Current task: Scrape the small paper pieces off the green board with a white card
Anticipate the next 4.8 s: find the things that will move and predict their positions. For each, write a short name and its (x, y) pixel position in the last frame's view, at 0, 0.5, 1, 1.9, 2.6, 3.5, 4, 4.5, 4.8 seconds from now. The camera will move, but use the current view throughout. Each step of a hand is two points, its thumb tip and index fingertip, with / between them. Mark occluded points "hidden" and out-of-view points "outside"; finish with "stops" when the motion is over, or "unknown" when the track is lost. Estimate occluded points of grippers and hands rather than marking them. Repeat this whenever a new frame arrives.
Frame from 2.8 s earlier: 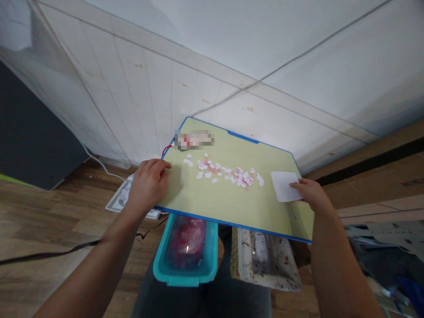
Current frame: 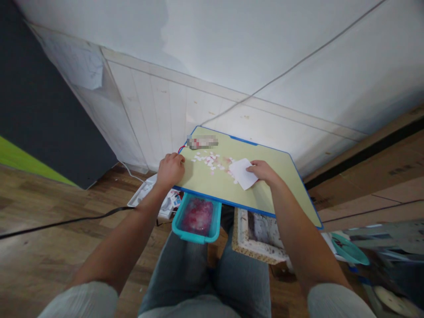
white card: (243, 173) (263, 179) (255, 172) (256, 171) (243, 163) (250, 180) (256, 167) (233, 162) (232, 173)
small white and pink paper pieces: (216, 164) (214, 160) (214, 160) (214, 160) (216, 160) (211, 161) (211, 161) (230, 168) (214, 165)
right hand: (247, 170)/(245, 168) (264, 175)/(263, 173) (257, 169)/(256, 165) (259, 167)/(259, 165) (249, 161)/(249, 159) (255, 176)/(253, 174) (261, 164)/(260, 160) (237, 159)/(235, 156) (235, 169)/(234, 165)

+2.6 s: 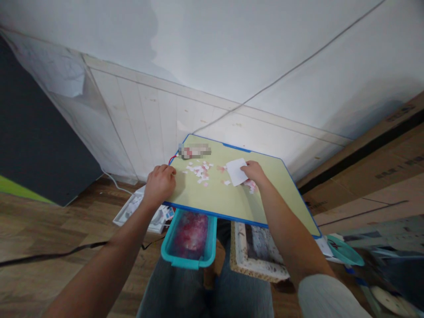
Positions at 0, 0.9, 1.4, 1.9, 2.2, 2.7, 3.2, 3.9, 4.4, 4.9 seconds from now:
white card: (237, 171) (245, 190) (251, 176) (227, 171) (227, 183) (226, 187) (216, 204) (203, 205) (250, 217) (270, 176)
small white and pink paper pieces: (209, 173) (204, 173) (204, 172) (224, 177) (207, 175) (203, 176) (223, 175) stops
left hand: (171, 176)/(176, 174) (171, 176)/(176, 173) (171, 176)/(176, 174) (171, 176)/(176, 174) (171, 176)/(175, 174) (171, 176)/(176, 174) (171, 176)/(176, 175) (143, 228)/(146, 218) (164, 159)/(155, 150) (175, 148)/(169, 141)
right hand: (243, 169)/(243, 167) (251, 186)/(248, 183) (256, 173)/(255, 168) (231, 168)/(229, 164) (230, 179)/(228, 175) (230, 183)/(231, 180) (221, 201)/(222, 198) (207, 200)/(200, 193) (260, 218)/(253, 206) (275, 178)/(272, 170)

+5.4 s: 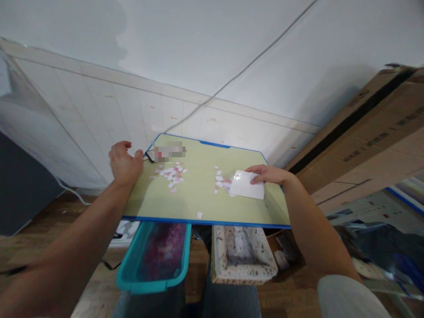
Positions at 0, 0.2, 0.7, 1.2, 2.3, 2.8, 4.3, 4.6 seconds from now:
white card: (247, 185) (252, 177) (244, 196) (254, 192) (209, 177) (202, 171) (186, 177) (190, 170)
small white and pink paper pieces: (199, 178) (198, 179) (199, 182) (200, 183) (188, 179) (192, 183) (167, 179) (174, 179)
right hand: (253, 182)/(244, 173) (256, 179)/(251, 172) (254, 193)/(248, 185) (256, 192)/(252, 184) (213, 178)/(213, 172) (206, 170)/(206, 164) (192, 178)/(190, 170) (195, 169)/(193, 162)

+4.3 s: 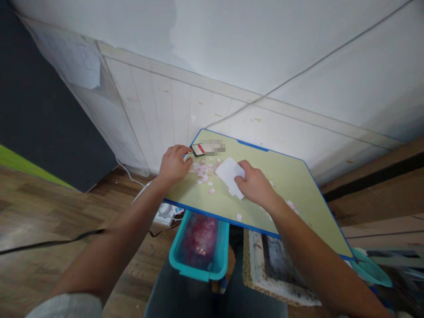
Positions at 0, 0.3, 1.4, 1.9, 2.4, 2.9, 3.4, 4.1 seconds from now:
white card: (231, 177) (235, 170) (249, 182) (231, 161) (233, 167) (235, 179) (239, 183) (226, 188)
small white and pink paper pieces: (212, 175) (219, 176) (215, 165) (213, 168) (218, 176) (219, 176) (223, 177) (219, 179)
left hand: (191, 158)/(193, 152) (195, 169)/(197, 163) (220, 192)/(225, 180) (211, 187)/(213, 180) (211, 178)/(215, 171) (204, 169)/(207, 161) (190, 164)/(190, 156) (181, 164)/(179, 163)
right hand: (238, 179)/(235, 170) (242, 171)/(238, 163) (259, 184)/(256, 176) (242, 165)/(239, 158) (245, 173)/(241, 167) (248, 184)/(244, 180) (255, 196)/(250, 188) (238, 197)/(233, 186)

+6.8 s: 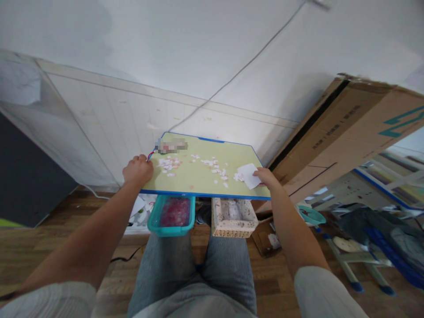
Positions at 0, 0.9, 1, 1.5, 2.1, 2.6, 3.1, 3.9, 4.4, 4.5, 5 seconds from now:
white card: (250, 176) (251, 184) (247, 187) (212, 168) (217, 183) (210, 187) (201, 189) (189, 176) (190, 162) (185, 166) (192, 173)
small white and pink paper pieces: (204, 167) (204, 167) (204, 167) (186, 166) (195, 167) (195, 167) (195, 167) (195, 167) (182, 165) stops
left hand: (149, 162)/(147, 162) (150, 162)/(147, 160) (150, 162)/(147, 160) (149, 163)/(147, 159) (135, 206)/(131, 202) (159, 201)/(157, 188) (152, 151)/(146, 146) (156, 136)/(152, 135) stops
right hand: (254, 175)/(252, 171) (255, 180)/(253, 177) (252, 184)/(250, 181) (215, 167)/(217, 163) (224, 184)/(222, 175) (217, 192)/(214, 185) (207, 194)/(202, 189) (198, 175)/(190, 174) (195, 163)/(190, 161) (192, 166)/(185, 165) (202, 174)/(194, 173)

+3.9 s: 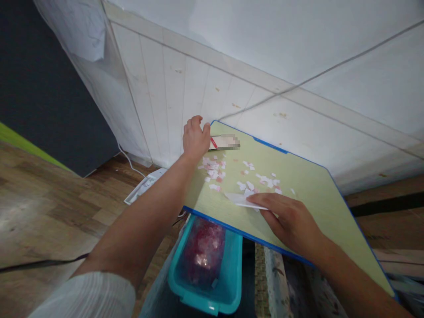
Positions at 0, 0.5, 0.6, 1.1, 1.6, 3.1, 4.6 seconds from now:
white card: (245, 201) (250, 177) (242, 181) (254, 201) (244, 218) (294, 208) (284, 197)
left hand: (208, 123)/(204, 119) (208, 127)/(205, 121) (209, 126)/(205, 122) (209, 126)/(206, 121) (208, 125)/(205, 121) (210, 124)/(206, 121) (218, 120)/(208, 123)
right hand: (262, 208)/(247, 199) (259, 183)/(248, 175) (254, 187)/(242, 180) (273, 212)/(258, 204) (265, 231)/(249, 221) (301, 216)/(298, 211) (298, 205)/(289, 198)

